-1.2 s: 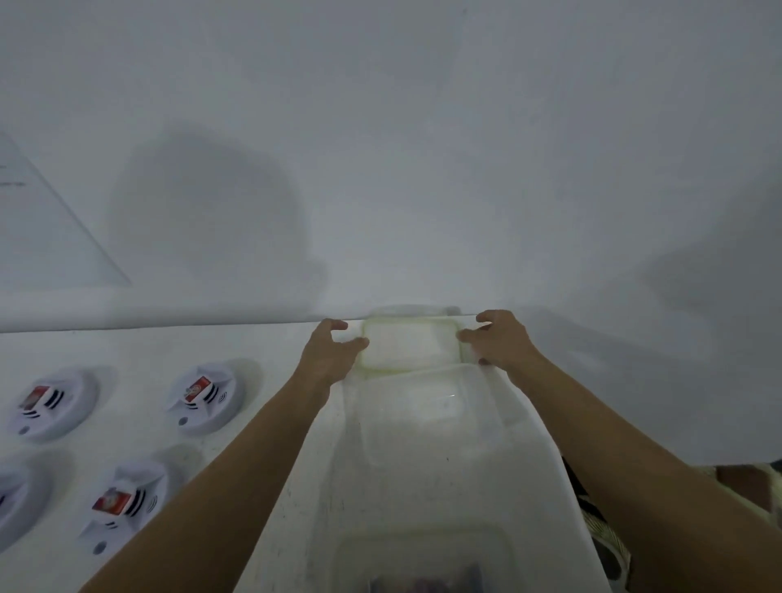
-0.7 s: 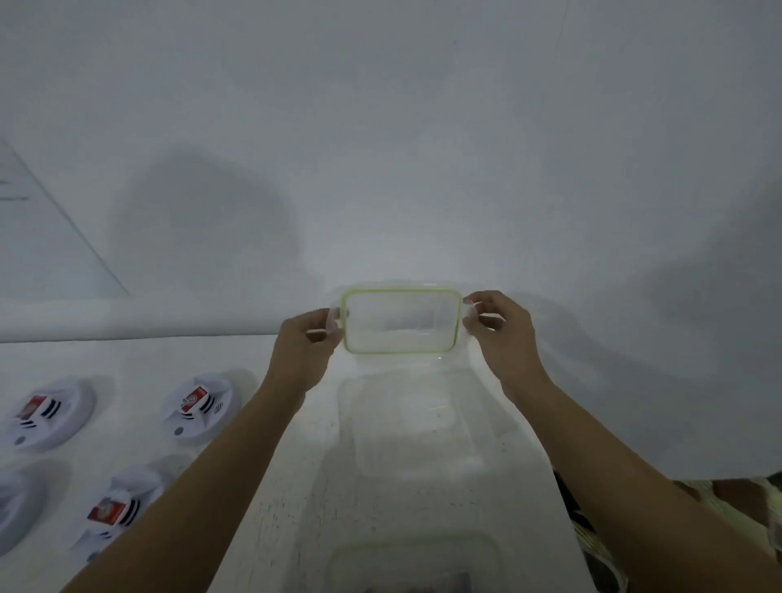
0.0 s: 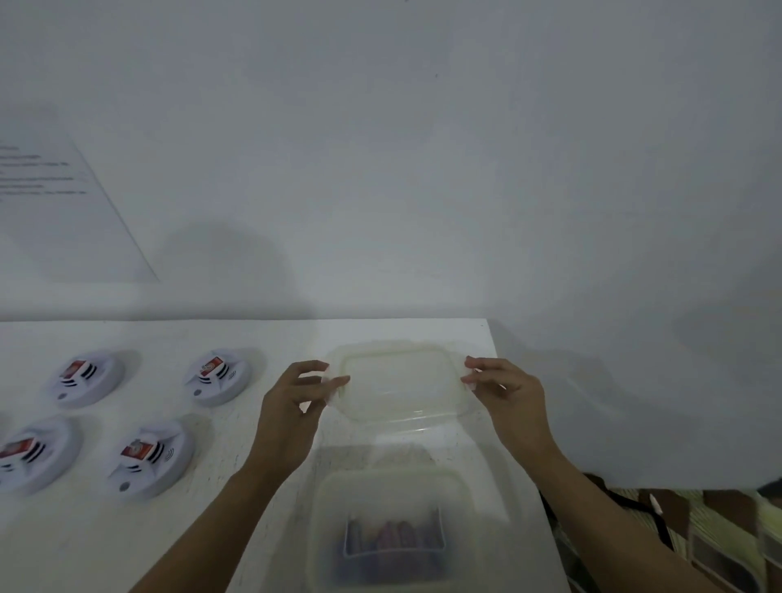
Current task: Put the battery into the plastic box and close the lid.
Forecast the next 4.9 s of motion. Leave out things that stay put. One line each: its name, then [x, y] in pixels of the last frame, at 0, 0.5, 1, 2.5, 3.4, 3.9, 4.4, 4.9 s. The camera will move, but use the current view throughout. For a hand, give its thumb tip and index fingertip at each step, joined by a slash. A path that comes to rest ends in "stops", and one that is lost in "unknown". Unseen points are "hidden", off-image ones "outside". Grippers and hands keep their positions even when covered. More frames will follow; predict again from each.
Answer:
lidded plastic box of batteries: [392, 529] [392, 529] [392, 529] [392, 529] [392, 529] [392, 529] [396, 516] [404, 472]
left hand: [321, 394]/[348, 376] [371, 374]/[343, 348] [374, 378]/[339, 350] [393, 367]/[387, 349] [390, 427]/[378, 356] [370, 409]/[350, 358] [351, 509]/[314, 440] [373, 454]/[333, 394]
right hand: [474, 389]/[464, 381] [431, 367]/[446, 343] [435, 370]/[453, 344] [403, 428]/[426, 348] [403, 426]/[427, 352] [408, 407]/[423, 355] [422, 497]/[469, 417] [421, 443]/[462, 381]

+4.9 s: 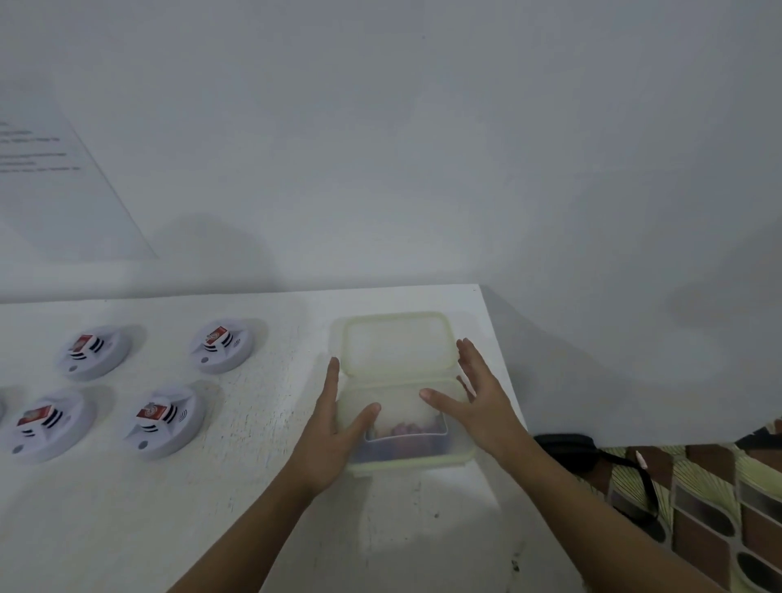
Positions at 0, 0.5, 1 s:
clear lid with green rim: [398, 345] [396, 310] [398, 308]
empty clear plastic box: [398, 353] [396, 317] [398, 315]
lidded plastic box of batteries: [404, 425] [400, 376] [401, 372]
left hand: [376, 401]/[335, 352] [374, 355]/[345, 319] [373, 346]/[343, 312]
right hand: [419, 391]/[456, 337] [412, 344]/[431, 310] [415, 341]/[439, 299]

